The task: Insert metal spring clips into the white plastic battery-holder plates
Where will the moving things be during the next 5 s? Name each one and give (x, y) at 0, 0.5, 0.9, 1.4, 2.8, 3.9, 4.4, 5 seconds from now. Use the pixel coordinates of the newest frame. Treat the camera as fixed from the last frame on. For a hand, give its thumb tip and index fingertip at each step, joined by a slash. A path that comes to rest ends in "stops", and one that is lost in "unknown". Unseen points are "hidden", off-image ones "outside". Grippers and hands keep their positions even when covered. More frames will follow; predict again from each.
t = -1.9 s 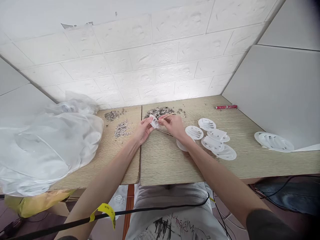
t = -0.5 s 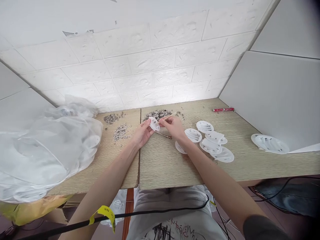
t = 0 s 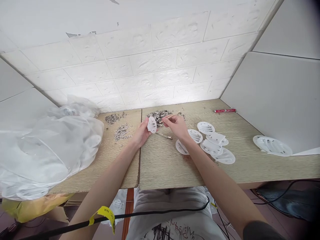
white round plastic battery-holder plate: (152, 125) (149, 126) (142, 126) (141, 128) hidden (151, 128) stops
slim metal hand tool: (164, 135) (164, 135) (164, 135) (164, 135) (159, 133) (156, 132) stops
left hand: (148, 116)/(154, 119) (145, 115)/(154, 121) (146, 121)/(149, 124) (147, 122)/(148, 127) unknown
right hand: (162, 118)/(162, 122) (161, 119)/(160, 122) (161, 119)/(160, 122) (160, 120)/(160, 124) (158, 129)/(156, 132) (158, 132)/(156, 136) stops

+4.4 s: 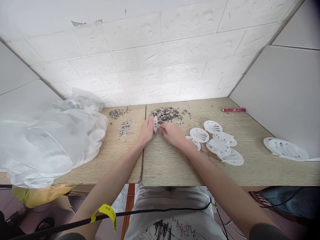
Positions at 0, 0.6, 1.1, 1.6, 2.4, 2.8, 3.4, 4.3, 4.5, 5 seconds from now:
white round plastic battery-holder plate: (155, 124) (155, 124) (155, 124) (156, 124) (155, 125) (156, 123) (153, 122) (157, 119) (158, 120) (163, 135)
left hand: (152, 116)/(154, 124) (152, 115)/(154, 124) (153, 115)/(154, 124) (153, 115)/(154, 124) (150, 119)/(153, 125) (152, 119)/(154, 126) (148, 113)/(151, 122) (158, 119)/(155, 120) (158, 121)/(156, 122) (162, 130)/(162, 129)
right hand: (162, 129)/(159, 133) (162, 128)/(159, 133) (162, 128)/(159, 134) (162, 129)/(159, 134) (162, 132)/(158, 135) (162, 133)/(158, 135) (167, 126)/(168, 131) (162, 120)/(160, 122) (161, 121)/(159, 122) (165, 129)/(167, 132)

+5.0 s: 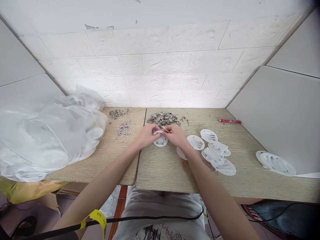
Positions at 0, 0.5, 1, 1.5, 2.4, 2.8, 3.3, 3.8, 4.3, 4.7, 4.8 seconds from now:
white round plastic battery-holder plate: (160, 139) (160, 144) (160, 143) (161, 146) (158, 134) (157, 134) (161, 128) (162, 128) (160, 129) (160, 130) (159, 131)
thin wooden stick: (165, 129) (165, 131) (165, 132) (163, 133) (164, 124) (164, 126) (170, 122) (171, 121) (169, 121) (168, 122) (167, 123)
left hand: (160, 134)/(160, 133) (162, 140)/(161, 139) (160, 141)/(160, 139) (160, 143)/(158, 139) (159, 125)/(158, 131) (160, 125)/(159, 132) (159, 124)/(159, 127) (131, 123)/(133, 124) (135, 123)/(137, 125) (150, 122)/(149, 123) (151, 123)/(149, 123)
right hand: (162, 133)/(164, 137) (164, 140)/(165, 141) (165, 140)/(165, 140) (166, 142)/(166, 140) (160, 127)/(161, 129) (159, 127)/(161, 129) (164, 122)/(165, 124) (165, 121)/(166, 124) (164, 122)/(165, 125) (162, 124)/(164, 127) (162, 125)/(163, 128)

